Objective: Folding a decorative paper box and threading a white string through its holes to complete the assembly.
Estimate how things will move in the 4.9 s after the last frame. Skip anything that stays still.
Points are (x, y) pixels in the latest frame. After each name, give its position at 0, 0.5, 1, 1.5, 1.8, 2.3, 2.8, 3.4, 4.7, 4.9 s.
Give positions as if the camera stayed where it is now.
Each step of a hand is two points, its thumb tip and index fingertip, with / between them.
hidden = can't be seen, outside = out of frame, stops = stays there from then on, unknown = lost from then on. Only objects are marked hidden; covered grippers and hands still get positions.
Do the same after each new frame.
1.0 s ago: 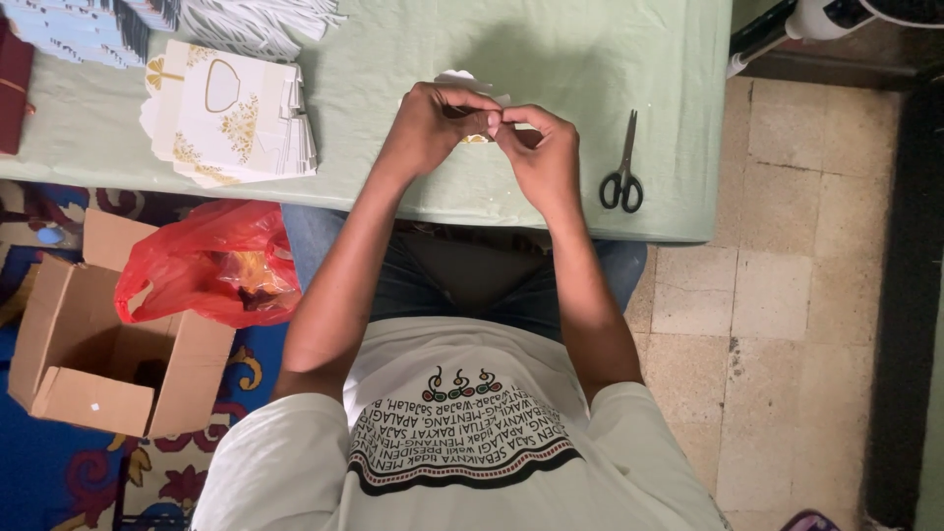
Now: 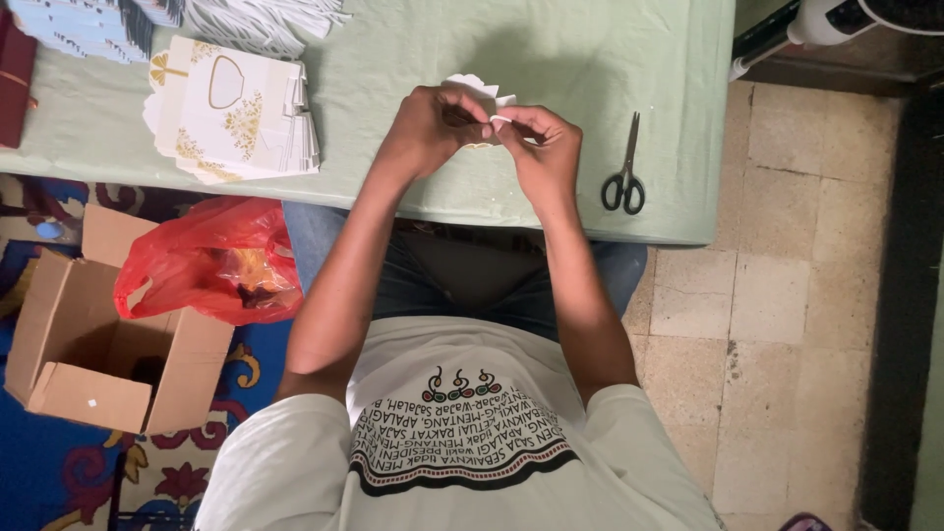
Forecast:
white and gold paper box: (472, 112) (471, 104) (469, 112) (469, 104) (470, 110) (470, 107) (464, 107) (454, 94) (456, 89) (456, 86)
left hand: (491, 129)/(487, 127) (489, 121)/(489, 122) (493, 130)/(502, 123) (498, 135)/(487, 115) (482, 119)/(482, 106) (486, 110)/(493, 104) (498, 123)/(495, 110) (482, 111)/(487, 114) (483, 107)/(490, 110) (480, 108)/(490, 106)
right hand: (497, 121)/(498, 114) (499, 124)/(493, 117) (501, 119)/(500, 115) (494, 124)/(496, 119) (500, 126)/(496, 125) (492, 130)/(487, 129) (495, 120)/(491, 116) (500, 115)/(494, 112) (496, 114)/(494, 117) (493, 111)/(495, 108)

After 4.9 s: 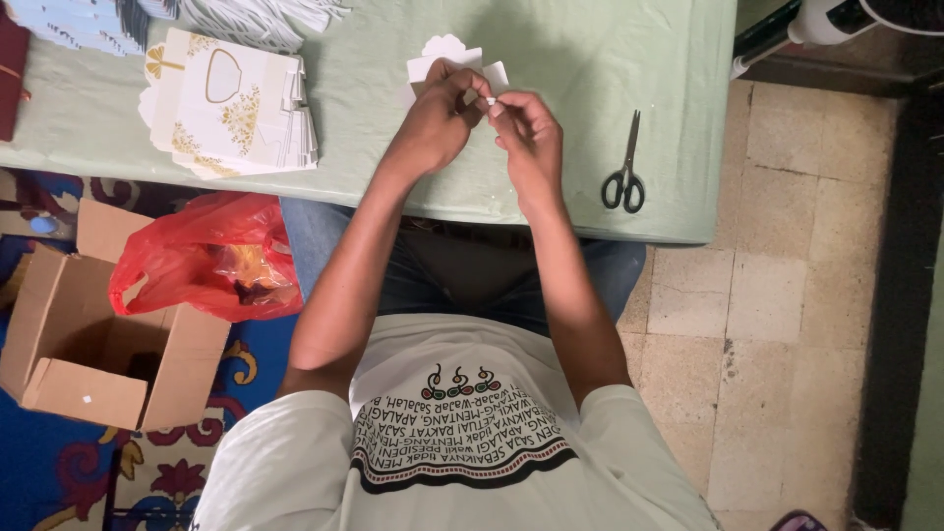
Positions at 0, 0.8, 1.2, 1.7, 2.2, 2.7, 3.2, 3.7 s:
white and gold paper box: (457, 81) (456, 86) (458, 94) (460, 90) (458, 92) (461, 94) (487, 97) (453, 74)
white string: (490, 100) (494, 99) (495, 103) (502, 103) (510, 110) (517, 115) (523, 120) (468, 113)
left hand: (481, 104)/(491, 101) (484, 100)/(496, 97) (484, 112)/(492, 112) (483, 112)/(492, 118) (466, 104)/(474, 102) (469, 113)/(480, 85) (465, 89)/(483, 77) (441, 122)/(430, 95)
right hand: (494, 106)/(496, 104) (506, 105)/(500, 100) (516, 105)/(512, 104) (523, 99)/(518, 98) (493, 118)/(490, 110) (515, 90)/(504, 100) (535, 93)/(528, 99) (498, 115)/(487, 106)

